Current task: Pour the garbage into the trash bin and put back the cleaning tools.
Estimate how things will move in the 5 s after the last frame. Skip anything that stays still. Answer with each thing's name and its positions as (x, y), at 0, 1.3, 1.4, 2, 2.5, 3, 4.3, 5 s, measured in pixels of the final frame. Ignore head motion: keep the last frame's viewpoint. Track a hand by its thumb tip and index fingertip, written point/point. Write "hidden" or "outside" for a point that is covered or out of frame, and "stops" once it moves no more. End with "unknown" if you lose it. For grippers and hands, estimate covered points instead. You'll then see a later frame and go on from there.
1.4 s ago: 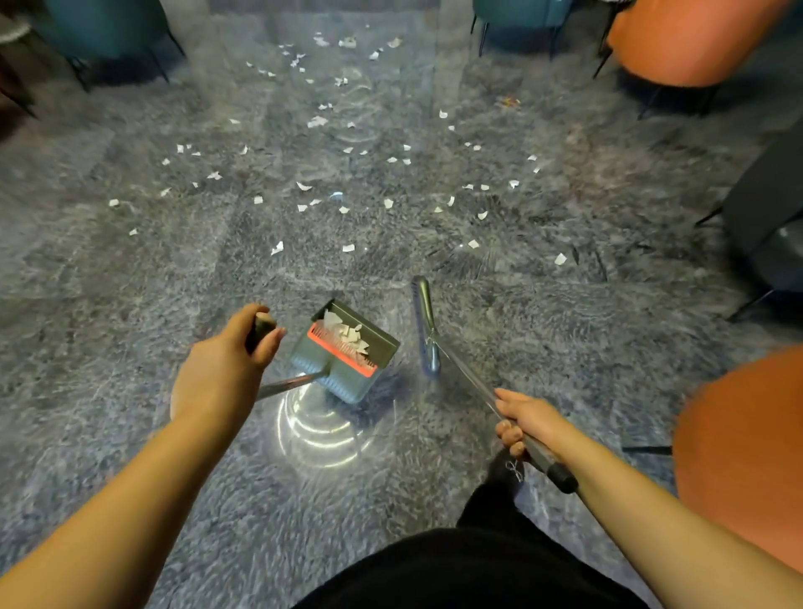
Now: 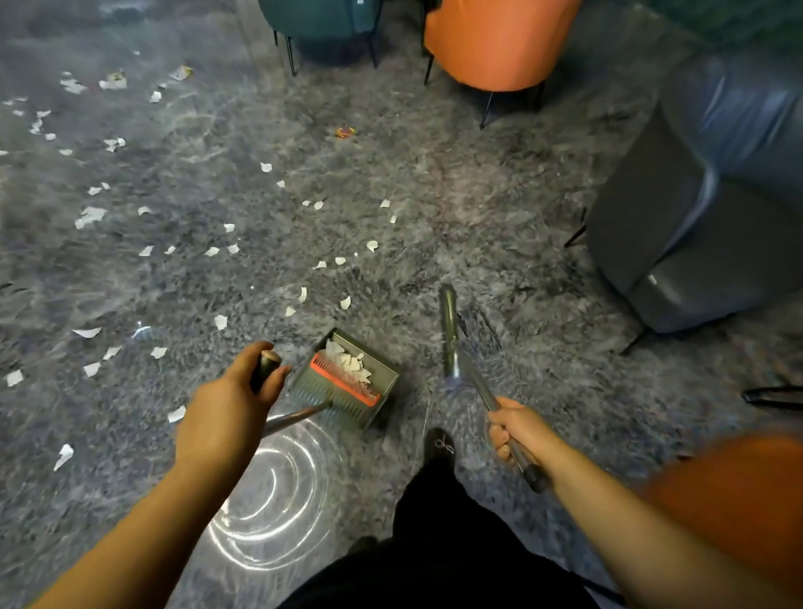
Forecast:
green long-handled dustpan with orange comb: (344, 383) (284, 223) (262, 223) (180, 210) (224, 179) (272, 147) (226, 133) (307, 72)
broom with metal handle: (455, 349) (384, 248) (363, 242) (252, 226) (313, 172) (346, 141) (279, 137) (359, 87)
pile of white paper scraps: (351, 364) (286, 211) (264, 211) (178, 197) (224, 168) (270, 138) (220, 124) (305, 65)
left hand: (284, 370)/(270, 349) (226, 220)/(211, 209) (210, 227)/(197, 211) (132, 221)/(116, 209) (182, 183)/(168, 175) (230, 150)/(215, 144) (193, 140)/(178, 137) (278, 70)/(267, 69)
right hand: (490, 420)/(480, 405) (396, 279)/(389, 275) (377, 272)/(372, 267) (292, 241)/(292, 242) (351, 199)/(347, 191) (379, 157)/(374, 150) (327, 153)/(320, 144) (386, 107)/(383, 98)

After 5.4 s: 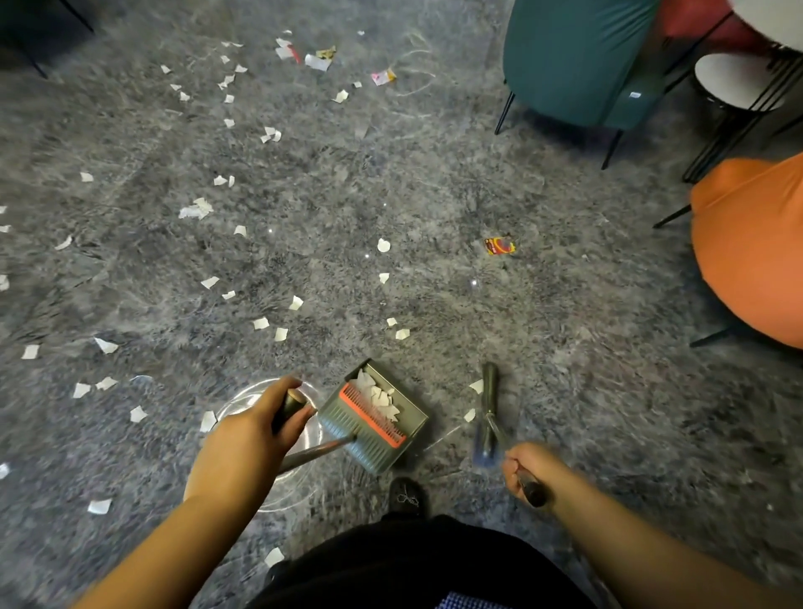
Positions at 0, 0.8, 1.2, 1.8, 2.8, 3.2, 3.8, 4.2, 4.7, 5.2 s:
green long-handled dustpan with orange comb: (371, 421) (129, 502) outside outside outside outside (24, 594) (21, 560) outside outside
broom with metal handle: (489, 417) (262, 436) (111, 505) outside (91, 579) (70, 511) (125, 417) (167, 416) (86, 517) (55, 505)
pile of white paper scraps: (379, 399) (130, 478) outside outside outside outside (23, 572) (25, 538) outside outside
left hand: (307, 411)/(298, 383) (30, 555)/(13, 525) outside outside outside outside outside outside outside outside
right hand: (512, 461)/(512, 460) (313, 469)/(305, 470) (204, 515)/(192, 520) (139, 604)/(146, 578) (195, 544)/(194, 520) (174, 487)/(180, 464) (211, 435)/(218, 407) (220, 429)/(224, 416) (163, 540)/(179, 506) (136, 553)/(163, 510)

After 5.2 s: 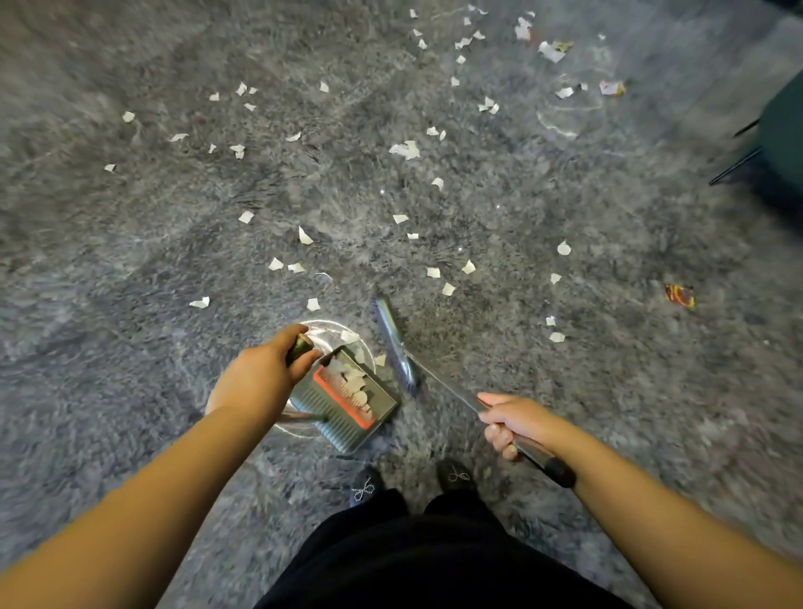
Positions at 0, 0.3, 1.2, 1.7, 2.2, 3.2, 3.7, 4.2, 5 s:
green long-handled dustpan with orange comb: (343, 402) (307, 401) (308, 338) (296, 349) (224, 356) outside (82, 260) (108, 180) outside
broom with metal handle: (404, 352) (400, 320) (331, 327) (318, 315) (277, 293) (148, 346) (227, 243) (272, 186) (32, 216)
pile of white paper scraps: (354, 388) (317, 386) (315, 326) (301, 333) (218, 336) outside (78, 244) (107, 166) outside
left hand: (315, 349)/(304, 325) (263, 341)/(247, 320) (279, 309)/(258, 295) (252, 333)/(233, 312) (130, 388)/(97, 377) outside outside outside outside
right hand: (481, 419)/(478, 395) (466, 385)/(466, 362) (402, 349)/(389, 338) (404, 327)/(394, 315) (364, 299)/(353, 289) (216, 347)/(220, 338) (284, 257)/(291, 253) (318, 214)/(322, 213) (98, 240)/(97, 239)

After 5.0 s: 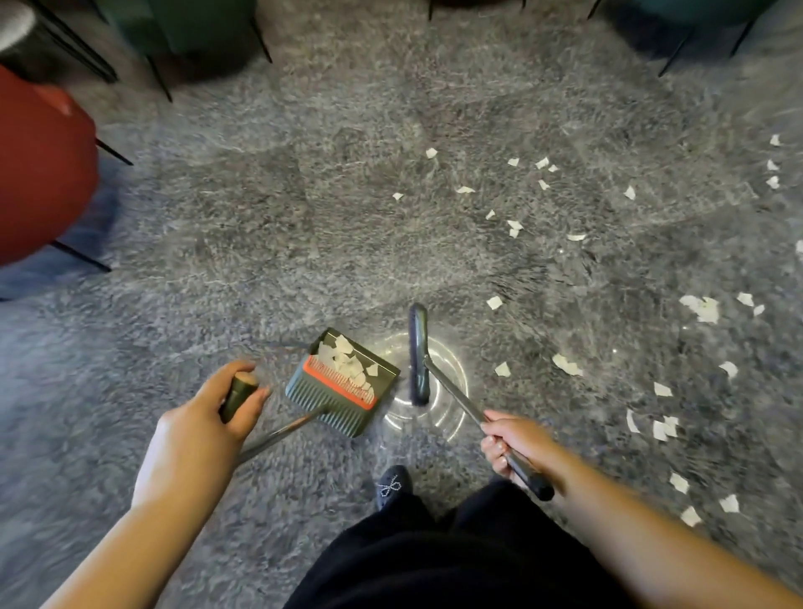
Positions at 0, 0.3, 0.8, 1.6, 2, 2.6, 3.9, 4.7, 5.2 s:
green long-handled dustpan with orange comb: (340, 385) (344, 357) (481, 301) (521, 229) (458, 179) (511, 134) outside outside outside
broom with metal handle: (424, 359) (413, 348) (522, 329) (568, 260) (503, 224) (568, 220) (409, 69) (431, 60) (536, 83)
pile of white paper scraps: (345, 364) (347, 337) (485, 284) (529, 213) (466, 165) (520, 124) outside outside outside
left hand: (263, 393)/(250, 368) (257, 369)/(247, 350) (404, 287)/(387, 272) (454, 202)/(443, 183) (402, 159)/(400, 141) (462, 105)/(456, 95) outside outside outside
right hand: (482, 433)/(470, 416) (470, 407)/(458, 393) (598, 396)/(586, 386) (624, 323)/(617, 317) (542, 270)/(535, 275) (602, 277)/(601, 271) (439, 98)/(440, 102) (464, 94)/(461, 87) (551, 121)/(552, 108)

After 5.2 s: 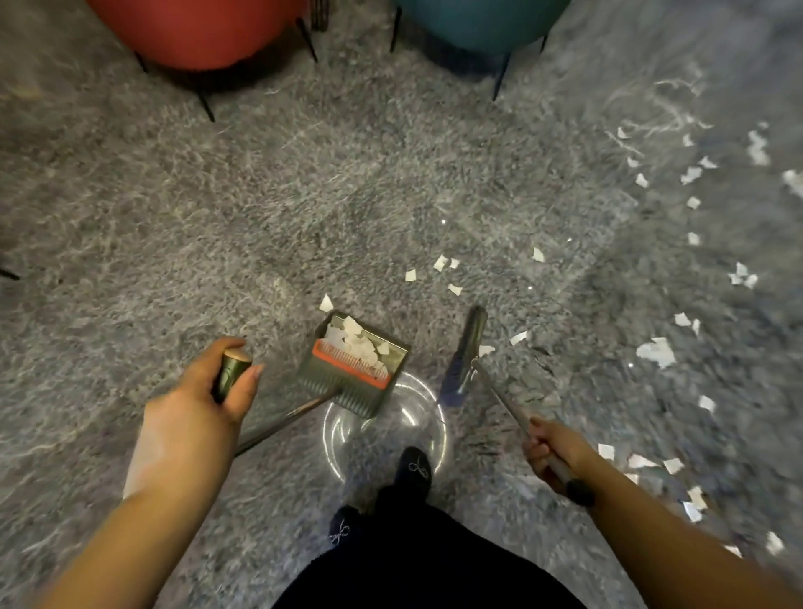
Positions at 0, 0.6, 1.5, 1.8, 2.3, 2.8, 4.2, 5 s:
green long-handled dustpan with orange comb: (353, 368) (338, 311) (103, 214) (182, 195) (384, 170) (529, 168) (596, 85) outside
broom with metal handle: (469, 359) (445, 307) (244, 255) (309, 239) (445, 214) (588, 271) (592, 181) (751, 314)
pile of white paper scraps: (358, 345) (345, 290) (113, 195) (191, 178) (392, 155) (539, 156) (607, 80) outside
left hand: (256, 368)/(244, 341) (209, 282)/(209, 264) (17, 193)/(10, 170) (106, 171)/(98, 151) (320, 129)/(314, 114) (486, 120)/(476, 108) (566, 52)/(571, 40) (799, 155)/(798, 148)
right hand: (529, 433)/(526, 425) (497, 396)/(490, 377) (299, 313)/(294, 304) (361, 292)/(360, 290) (489, 274)/(485, 265) (617, 344)/(613, 337) (616, 237)/(608, 240) (770, 391)/(753, 384)

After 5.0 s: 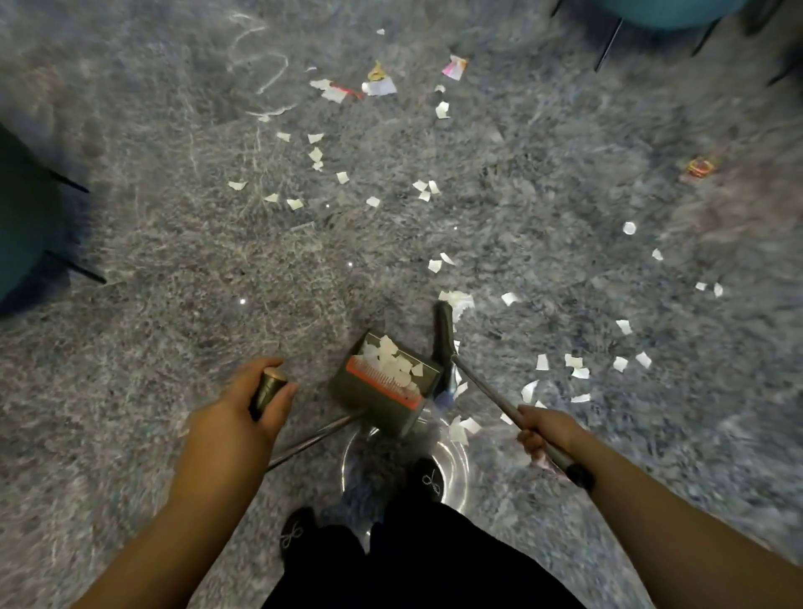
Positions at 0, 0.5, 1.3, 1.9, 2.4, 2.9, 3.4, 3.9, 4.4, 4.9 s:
green long-handled dustpan with orange comb: (384, 385) (429, 391) (422, 489) (562, 506) (652, 485) (735, 433) (791, 399) (788, 388) (773, 398) (749, 416)
broom with metal handle: (449, 355) (493, 351) (545, 456) (672, 484) (787, 459) outside outside (785, 367) (721, 389) (732, 392)
pile of white paper scraps: (390, 364) (437, 373) (435, 473) (580, 491) (673, 473) (754, 424) outside outside (783, 387) (759, 397)
left hand: (289, 393)/(285, 364) (341, 386)/(340, 362) (406, 463)/(412, 423) (569, 444)/(552, 408) (676, 397)/(651, 374) (739, 359)/(710, 337) (794, 335)/(770, 314) (779, 344)/(753, 315) (782, 346)/(755, 322) (737, 366)/(722, 336)
right hand: (522, 424)/(509, 413) (556, 437)/(548, 423) (568, 599)/(576, 598) outside outside outside outside outside (786, 476)/(766, 457) outside/(792, 479)

